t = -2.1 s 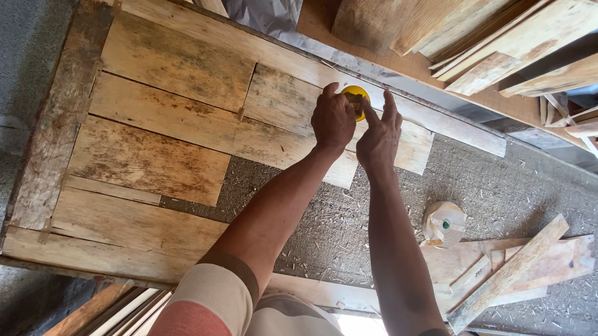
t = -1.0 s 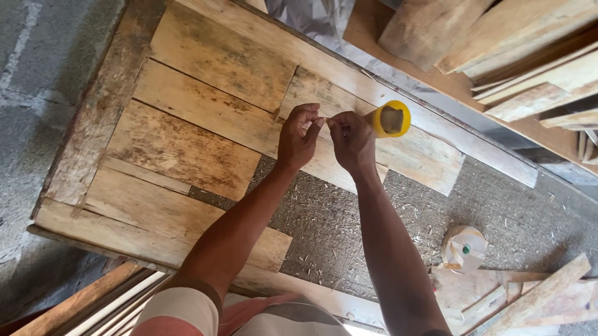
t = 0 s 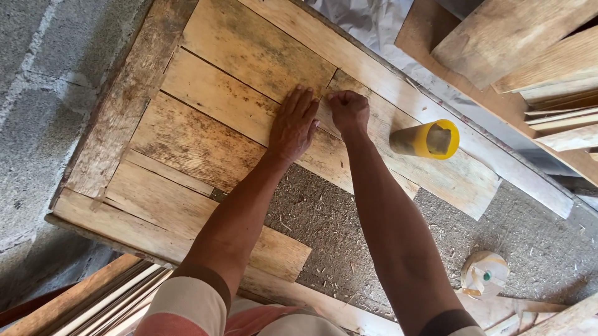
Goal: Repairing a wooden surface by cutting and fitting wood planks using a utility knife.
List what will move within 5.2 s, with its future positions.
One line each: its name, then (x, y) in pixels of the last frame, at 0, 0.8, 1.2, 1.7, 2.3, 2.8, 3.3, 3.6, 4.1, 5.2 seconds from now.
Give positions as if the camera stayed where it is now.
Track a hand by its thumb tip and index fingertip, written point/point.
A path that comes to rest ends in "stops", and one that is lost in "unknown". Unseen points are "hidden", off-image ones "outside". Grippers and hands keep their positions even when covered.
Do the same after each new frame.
left hand: (319, 119)/(314, 97) (314, 122)/(316, 86) (315, 122)/(316, 84) (318, 122)/(314, 79) (316, 122)/(317, 82) (317, 121)/(315, 82) (317, 123)/(317, 88) (309, 107)/(309, 77) (309, 117)/(309, 84) (307, 126)/(308, 89)
right hand: (329, 94)/(331, 101) (327, 96)/(332, 103) (330, 93)/(343, 99) (323, 90)/(343, 98) (334, 86)/(344, 97) (336, 89)/(348, 96) (348, 100)/(345, 95) (336, 117)/(340, 102) (323, 112)/(338, 101) (313, 114)/(338, 99)

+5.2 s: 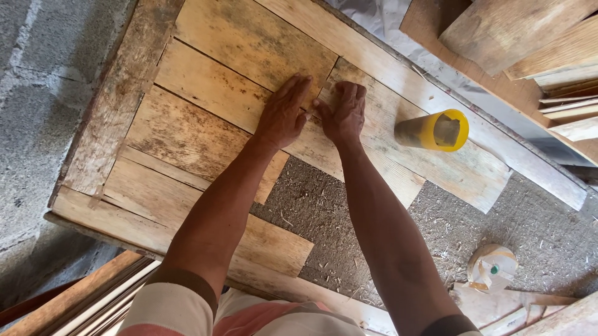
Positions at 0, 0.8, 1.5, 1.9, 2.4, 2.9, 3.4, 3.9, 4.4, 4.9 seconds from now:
roll of paper tape: (492, 269) (492, 269) (492, 269) (492, 269) (492, 269) (492, 269) (492, 269) (492, 269) (476, 265) (496, 222)
left hand: (308, 114)/(307, 75) (288, 103)/(306, 76) (305, 98)/(312, 75) (303, 93)/(308, 63) (311, 117)/(304, 102) (349, 282)/(342, 251) (354, 280)/(337, 250) (375, 296)/(359, 257) (379, 295)/(361, 256) (381, 294)/(363, 256)
right hand: (314, 102)/(339, 86) (301, 119)/(334, 81) (341, 83)/(355, 81) (351, 146)/(357, 135) (369, 289)/(376, 274) (411, 322)/(423, 311) outside (438, 286)/(496, 269) (436, 276)/(483, 255) (466, 227)/(498, 214)

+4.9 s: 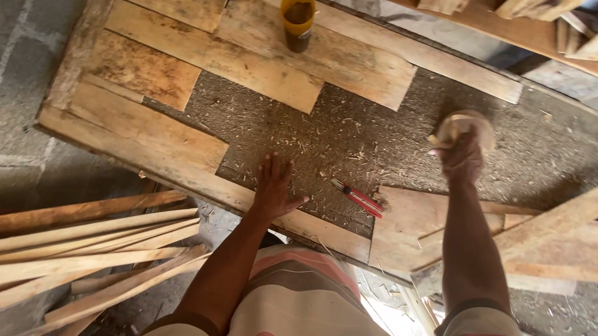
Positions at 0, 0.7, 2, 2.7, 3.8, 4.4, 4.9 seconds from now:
red utility knife: (359, 199) (359, 199) (486, 251) (496, 240) (570, 273) outside (582, 259)
wide rectangular veneer plank: (556, 245) (556, 245) (556, 245) (584, 254) (569, 243) (587, 258) (573, 243)
long narrow wood strip: (523, 235) (523, 235) (550, 227) (514, 220) stops
left hand: (309, 197)/(289, 159) (308, 200)/(289, 160) (303, 204)/(293, 160) (302, 205)/(292, 161) (302, 204)/(291, 162) (303, 195)/(294, 163) (224, 223)/(220, 233)
right hand: (439, 151)/(465, 124) (430, 146)/(466, 125) (450, 247)/(471, 259) (475, 236)/(477, 241) (546, 251)/(538, 259) outside (558, 258)/(571, 277)

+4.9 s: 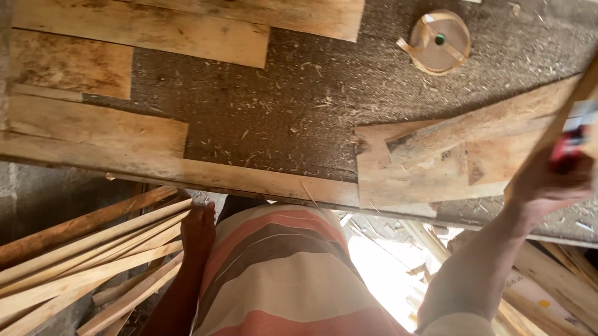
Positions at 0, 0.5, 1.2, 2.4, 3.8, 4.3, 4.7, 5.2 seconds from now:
red utility knife: (570, 140) (269, 146) (300, 143) (365, 139) (355, 147) (346, 144) (336, 139) (315, 125)
wide rectangular veneer plank: (559, 126) (228, 105) (225, 130) (257, 131) (229, 119) (221, 122) (218, 127) (213, 113)
left hand: (211, 204)/(211, 215) (191, 180)/(209, 189) (189, 130)/(194, 123) (198, 138)/(200, 126) (169, 123)/(173, 124) (187, 125)/(187, 127) (188, 130)/(189, 130) (185, 126)/(186, 123)
right hand: (546, 147)/(561, 162) (272, 133)/(281, 137) (293, 152)/(298, 152) (347, 140)/(347, 138) (332, 148)/(333, 147) (325, 148)/(325, 142) (317, 144)/(317, 147) (298, 137)/(302, 130)

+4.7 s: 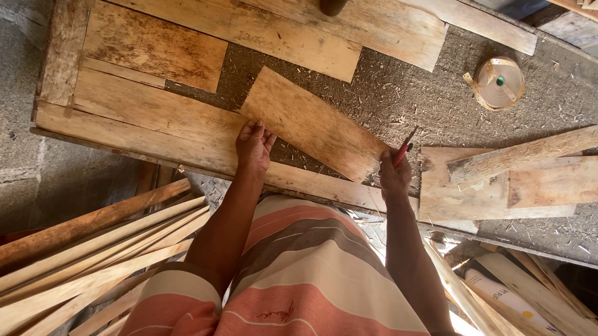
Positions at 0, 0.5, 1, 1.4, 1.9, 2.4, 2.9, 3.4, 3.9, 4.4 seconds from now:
red utility knife: (404, 149) (386, 134) (377, 106) (377, 109) (394, 146) (405, 164) (381, 152) (355, 118) (351, 113) (351, 112)
wide rectangular veneer plank: (313, 123) (306, 110) (298, 87) (295, 88) (322, 99) (313, 84) (275, 125) stops
left hand: (261, 120)/(260, 120) (250, 115)/(250, 113) (245, 104)/(243, 97) (247, 106)/(243, 98) (269, 93)/(267, 91) (319, 26)/(321, 24) (335, 106)/(340, 103) (339, 138)/(342, 112) stops
right hand: (384, 152)/(382, 154) (367, 143)/(369, 137) (360, 115)/(364, 108) (359, 121)/(363, 116) (372, 157)/(376, 154) (392, 167)/(381, 167) (376, 159)/(373, 163) (363, 134)/(361, 115) (358, 131)/(355, 108) (355, 129)/(356, 107)

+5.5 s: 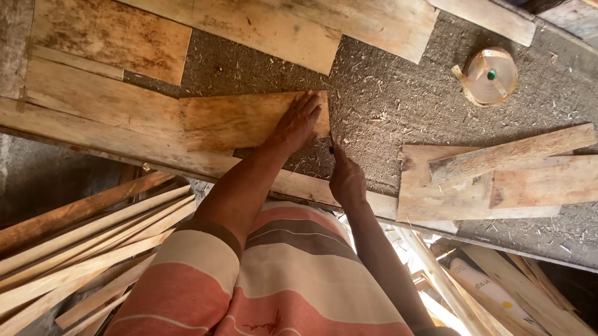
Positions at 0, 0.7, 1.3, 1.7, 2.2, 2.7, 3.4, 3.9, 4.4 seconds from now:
red utility knife: (332, 147) (329, 102) (334, 130) (359, 166) (367, 174) (373, 172) (397, 176) (397, 148) (405, 155)
wide rectangular veneer plank: (252, 120) (252, 120) (256, 117) (258, 121) (261, 122) (270, 121) (322, 90) (309, 115) (342, 104)
left hand: (316, 135)/(320, 103) (313, 133)/(320, 105) (317, 131)/(322, 103) (314, 134)/(325, 107) (252, 118)/(255, 98) (256, 108)/(258, 108) (316, 123)/(308, 120) (309, 139)/(293, 131) (341, 130)/(329, 125)
right hand: (341, 161)/(336, 142) (340, 121)/(333, 97) (343, 150)/(337, 127) (358, 182)/(366, 164) (361, 183)/(363, 184) (356, 180)/(360, 181) (375, 170)/(375, 161) (377, 154)/(377, 150) (398, 139)/(398, 141)

